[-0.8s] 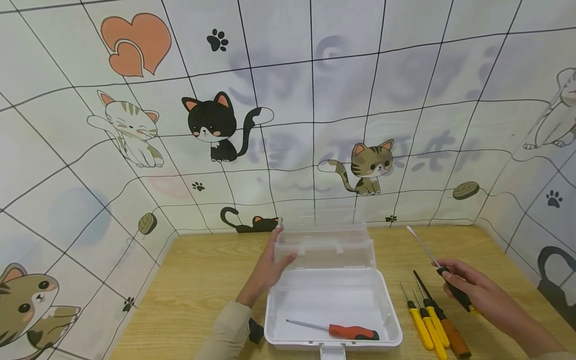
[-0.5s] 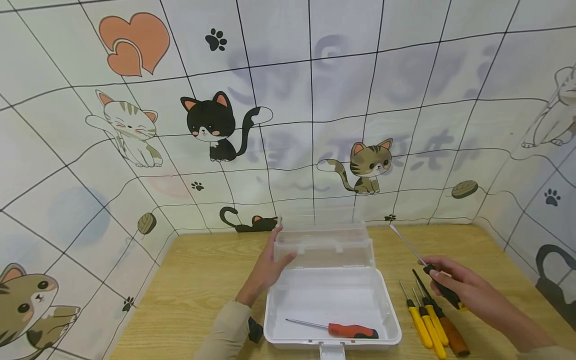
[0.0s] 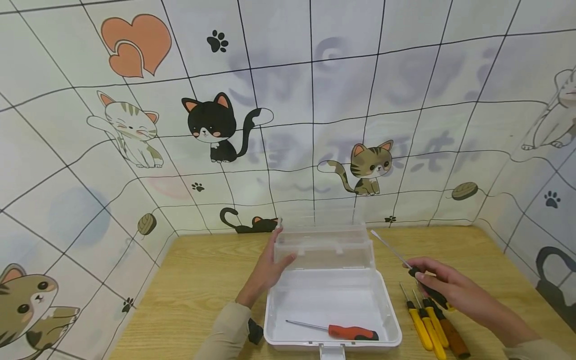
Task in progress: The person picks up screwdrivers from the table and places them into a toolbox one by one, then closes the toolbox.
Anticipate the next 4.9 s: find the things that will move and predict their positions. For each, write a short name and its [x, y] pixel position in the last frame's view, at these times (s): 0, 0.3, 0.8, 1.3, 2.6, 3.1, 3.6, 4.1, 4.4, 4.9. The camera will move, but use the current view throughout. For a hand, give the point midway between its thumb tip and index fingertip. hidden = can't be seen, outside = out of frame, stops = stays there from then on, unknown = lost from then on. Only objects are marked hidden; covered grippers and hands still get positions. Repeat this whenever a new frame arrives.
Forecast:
black and yellow flathead screwdriver: [417, 274] [408, 273] [393, 273] [381, 277] [349, 305] [343, 313] [341, 321] [340, 325] [339, 325] [339, 330]
right hand: [414, 271] [408, 272] [393, 272] [382, 276] [354, 308] [347, 317] [343, 322] [341, 327] stops

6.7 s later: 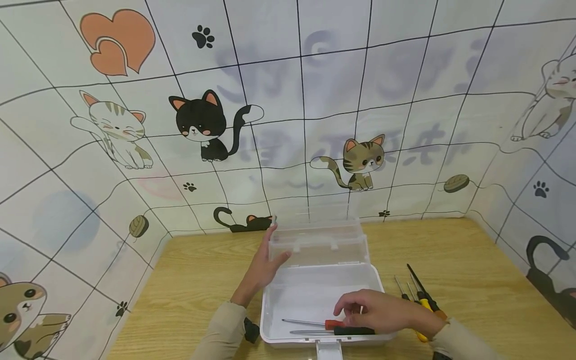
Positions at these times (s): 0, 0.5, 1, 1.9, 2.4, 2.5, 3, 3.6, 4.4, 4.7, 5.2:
right hand: [345, 321] [360, 305] [388, 288] [427, 283] [434, 289] [436, 290] [438, 295] [437, 300] stops

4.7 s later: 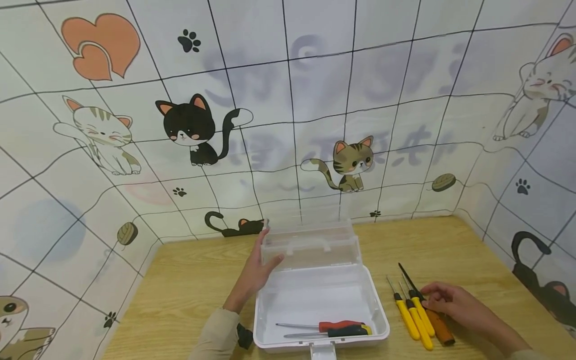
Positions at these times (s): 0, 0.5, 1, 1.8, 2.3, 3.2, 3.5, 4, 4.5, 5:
brown-handled screwdriver with black shaft: [426, 305] [427, 306] [427, 305] [428, 305] [429, 304] [428, 302] [429, 300] [429, 298] [430, 293] [430, 286]
right hand: [425, 298] [427, 297] [426, 296] [427, 298] [428, 295] [428, 294] [429, 293] [430, 291] [431, 285] [431, 279]

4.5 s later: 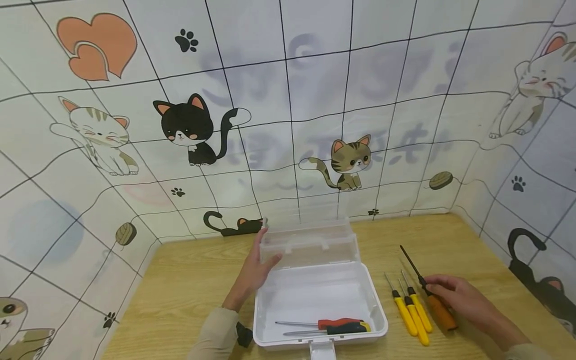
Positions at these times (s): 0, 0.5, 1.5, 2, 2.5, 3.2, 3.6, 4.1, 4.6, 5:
brown-handled screwdriver with black shaft: [428, 290] [428, 283] [425, 272] [419, 268] [415, 264] [408, 261] [405, 259] [399, 259] [389, 259] [380, 263]
right hand: [429, 282] [429, 276] [423, 266] [416, 262] [413, 259] [408, 256] [406, 254] [401, 255] [391, 256] [381, 260]

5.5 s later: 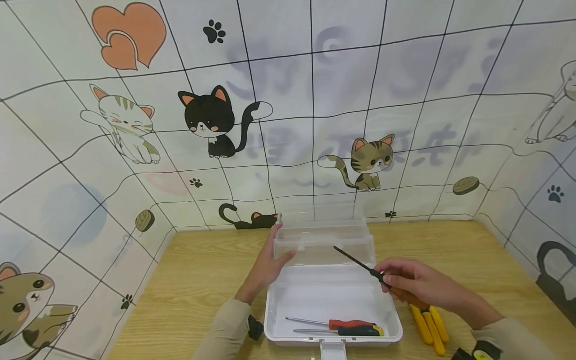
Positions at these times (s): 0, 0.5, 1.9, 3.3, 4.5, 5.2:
brown-handled screwdriver with black shaft: [383, 279] [366, 289] [344, 306] [336, 313] stops
right hand: [384, 278] [368, 289] [344, 308] [335, 315] stops

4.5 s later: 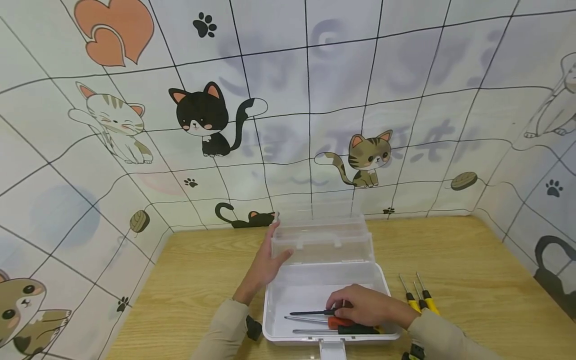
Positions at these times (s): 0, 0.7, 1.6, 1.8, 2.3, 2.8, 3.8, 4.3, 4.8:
brown-handled screwdriver with black shaft: [334, 312] [334, 311] [333, 311] [333, 312] [333, 312] [333, 312] [329, 293] stops
right hand: [334, 314] [336, 313] [336, 315] [336, 315] [339, 314] [347, 316] [391, 288] [409, 280] [422, 280]

